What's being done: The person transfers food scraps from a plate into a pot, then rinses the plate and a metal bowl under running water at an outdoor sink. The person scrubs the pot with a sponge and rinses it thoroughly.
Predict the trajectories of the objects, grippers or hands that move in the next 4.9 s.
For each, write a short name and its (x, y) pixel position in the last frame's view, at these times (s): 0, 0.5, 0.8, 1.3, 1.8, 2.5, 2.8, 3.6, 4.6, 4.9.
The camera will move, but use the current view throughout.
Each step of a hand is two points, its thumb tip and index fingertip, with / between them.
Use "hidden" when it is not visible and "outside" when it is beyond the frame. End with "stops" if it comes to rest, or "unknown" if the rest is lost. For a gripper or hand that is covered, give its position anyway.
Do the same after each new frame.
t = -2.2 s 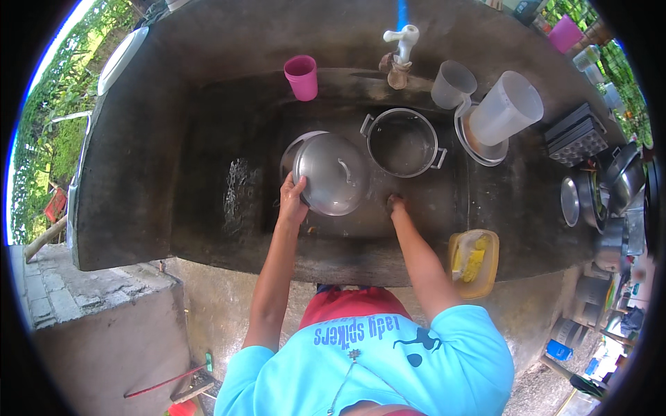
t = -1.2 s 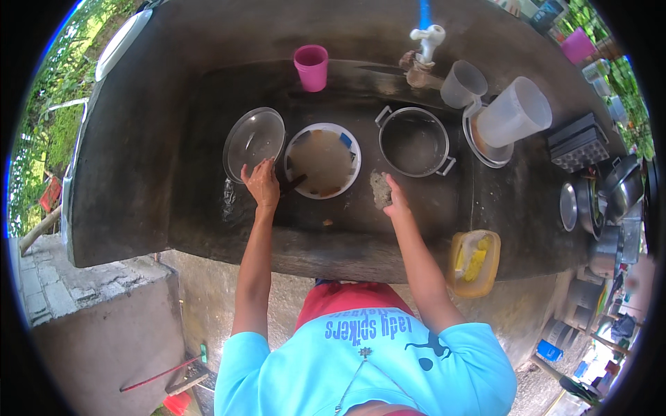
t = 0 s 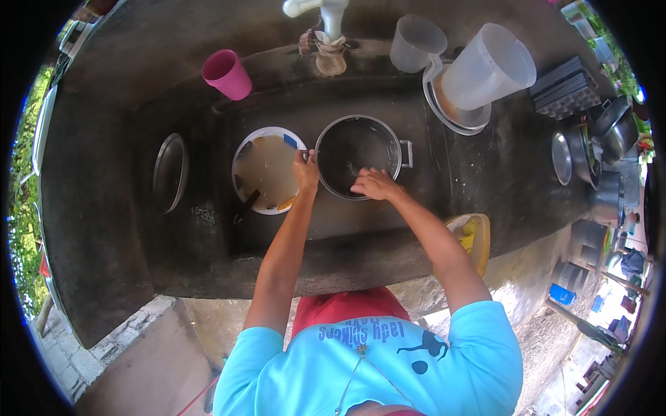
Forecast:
two-handled metal pot: (358, 157) (350, 154) (349, 152) (355, 158) (355, 159) (353, 176) (354, 175) (355, 166) (344, 139) (342, 123)
gray scouring sponge: hidden hidden hidden hidden hidden (318, 167) (321, 160) (355, 137) hidden hidden
left hand: (313, 151)/(310, 154) (302, 158)/(303, 158) (302, 155)/(304, 156) (308, 155)/(308, 154) (318, 153)/(297, 139) (307, 165)/(309, 163) (306, 166)/(308, 163) (314, 182)/(315, 182) (363, 157)/(355, 155) (378, 176)/(372, 171)
right hand: (359, 189)/(356, 183) (313, 166)/(320, 157) (316, 161)/(320, 152) (328, 170)/(334, 167) (341, 199)/(338, 189) (317, 170)/(315, 165) (318, 169)/(320, 159) (341, 142)/(354, 135) (375, 153)/(379, 143) (365, 123)/(362, 109)

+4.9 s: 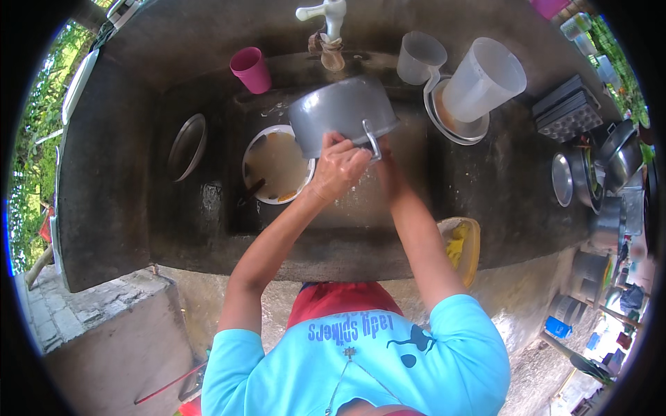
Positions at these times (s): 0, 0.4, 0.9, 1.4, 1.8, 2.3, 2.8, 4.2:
two-handled metal pot: (342, 116) (339, 131) (349, 162) (298, 201) (257, 240) (256, 244) (265, 238) (265, 229)
gray scouring sponge: hidden hidden (384, 159) (318, 191) (273, 223) hidden hidden hidden
left hand: (369, 163)/(364, 157) (348, 160)/(340, 155) (343, 175)/(336, 175) (239, 221)/(243, 225) (210, 267)/(213, 270) (210, 274)/(213, 274) (225, 240)/(223, 217) (232, 257)/(218, 238)
right hand: (367, 125)/(366, 113) (373, 137)/(373, 126) (380, 158)/(382, 147) (313, 200)/(313, 179) (271, 231)/(268, 214) (260, 224)/(257, 213) (250, 247)/(253, 244) (250, 227)/(248, 224)

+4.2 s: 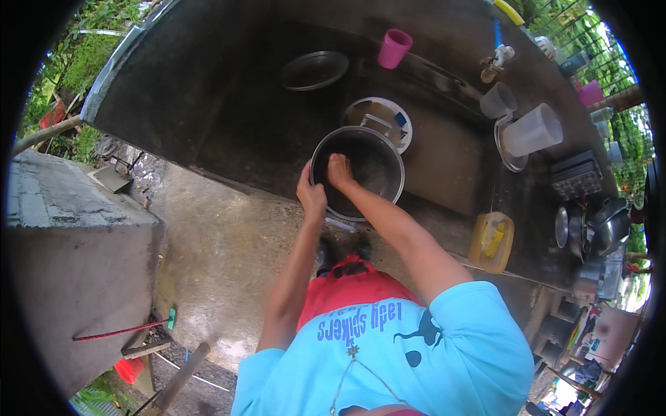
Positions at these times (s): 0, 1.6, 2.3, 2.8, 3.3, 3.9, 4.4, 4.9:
two-handled metal pot: (357, 174) (361, 181) (359, 190) (363, 183) (363, 183) (365, 181) stops
left hand: (318, 185)/(313, 161) (326, 204)/(316, 180) (324, 171)/(335, 148) (322, 177)/(326, 153) stops
right hand: (330, 170)/(329, 168) (335, 169)/(339, 166) (330, 195)/(327, 190) (350, 181)/(350, 173) (344, 171)/(342, 163) (344, 165)/(344, 162) (371, 206)/(372, 202) (337, 165)/(336, 165)

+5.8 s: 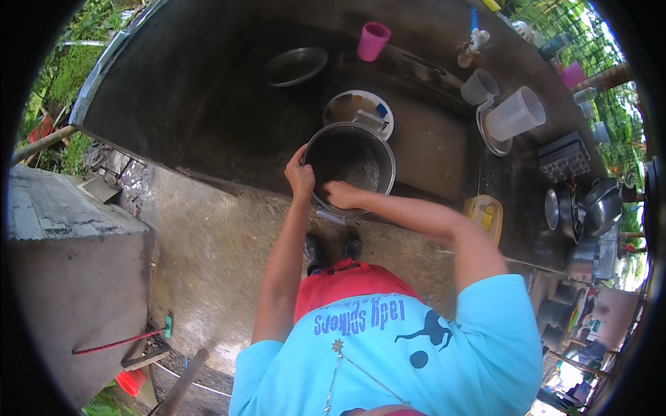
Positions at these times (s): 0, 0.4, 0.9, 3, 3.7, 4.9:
two-handled metal pot: (349, 167) (351, 168) (351, 167) (347, 174) (346, 166) (404, 150)
gray scouring sponge: hidden (344, 143) (335, 137) hidden (383, 156) (436, 158)
left hand: (306, 168)/(306, 146) (306, 167)/(308, 147) (310, 156)/(307, 149) (311, 163)/(306, 148) (370, 202)/(371, 197) (373, 147)/(377, 148)
right hand: (326, 196)/(324, 194) (344, 155)/(340, 147) (344, 136)/(340, 131) (373, 194)/(373, 193) (379, 137)/(377, 135) (439, 147)/(440, 146)

